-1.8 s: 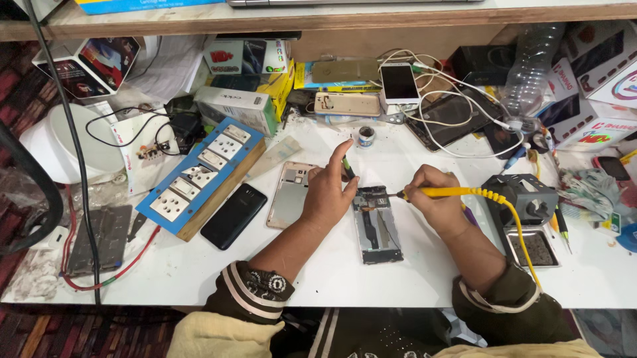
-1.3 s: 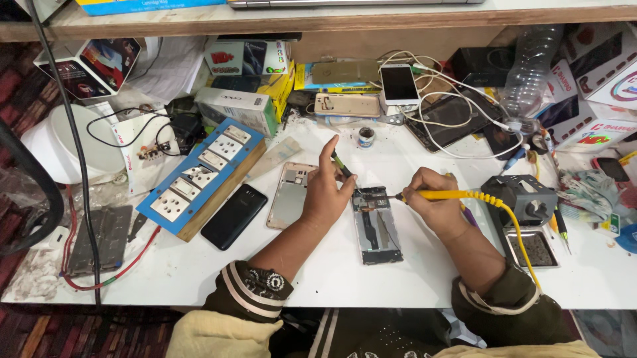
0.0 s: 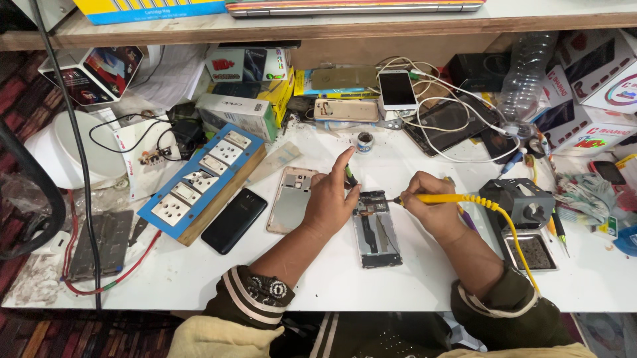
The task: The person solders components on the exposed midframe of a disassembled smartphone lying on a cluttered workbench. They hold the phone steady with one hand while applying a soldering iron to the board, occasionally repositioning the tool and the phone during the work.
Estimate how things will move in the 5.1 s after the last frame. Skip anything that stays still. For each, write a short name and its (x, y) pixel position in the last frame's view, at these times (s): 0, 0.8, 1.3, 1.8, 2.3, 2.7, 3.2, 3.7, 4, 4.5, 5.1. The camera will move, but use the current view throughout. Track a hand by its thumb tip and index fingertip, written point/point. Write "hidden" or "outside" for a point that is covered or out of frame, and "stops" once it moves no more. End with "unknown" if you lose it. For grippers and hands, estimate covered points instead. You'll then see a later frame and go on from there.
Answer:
left hand: (358, 189)/(351, 149) (359, 189)/(354, 150) (358, 189)/(352, 149) (358, 188)/(349, 148) (358, 189)/(348, 149) (358, 188)/(347, 147) (356, 186)/(341, 143) (353, 180)/(336, 140) (354, 183)/(345, 145) (355, 186)/(351, 147) (356, 186)/(353, 147)
right hand: (404, 194)/(412, 198) (403, 195)/(412, 199) (402, 196)/(412, 199) (403, 195)/(411, 199) (414, 185)/(422, 188) (412, 188)/(420, 191) stops

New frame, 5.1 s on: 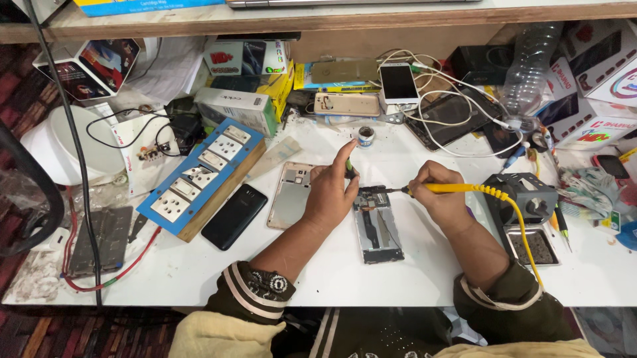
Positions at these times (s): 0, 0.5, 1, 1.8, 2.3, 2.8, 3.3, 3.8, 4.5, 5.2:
left hand: (357, 181)/(353, 142) (358, 181)/(354, 142) (356, 180)/(350, 141) (353, 180)/(342, 141) (353, 182)/(342, 143) (352, 183)/(341, 143) (352, 184)/(341, 144) (352, 178)/(335, 140) (354, 182)/(342, 143) (356, 184)/(348, 147)

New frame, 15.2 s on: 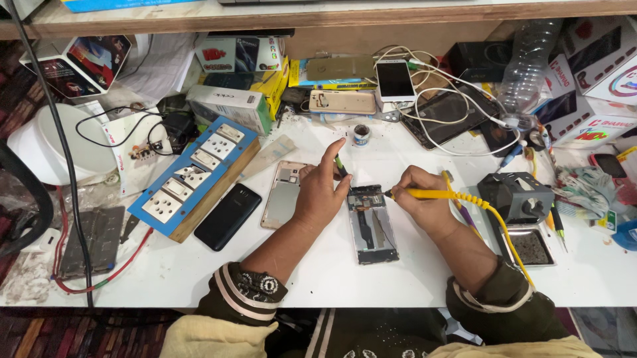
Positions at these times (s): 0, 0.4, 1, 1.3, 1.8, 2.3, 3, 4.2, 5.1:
left hand: (350, 180)/(342, 142) (348, 176)/(334, 136) (345, 175)/(328, 133) (345, 177)/(330, 136) (346, 178)/(335, 138) (346, 179)/(337, 139) (346, 180)/(333, 138) (344, 176)/(329, 135) (344, 176)/(326, 142)

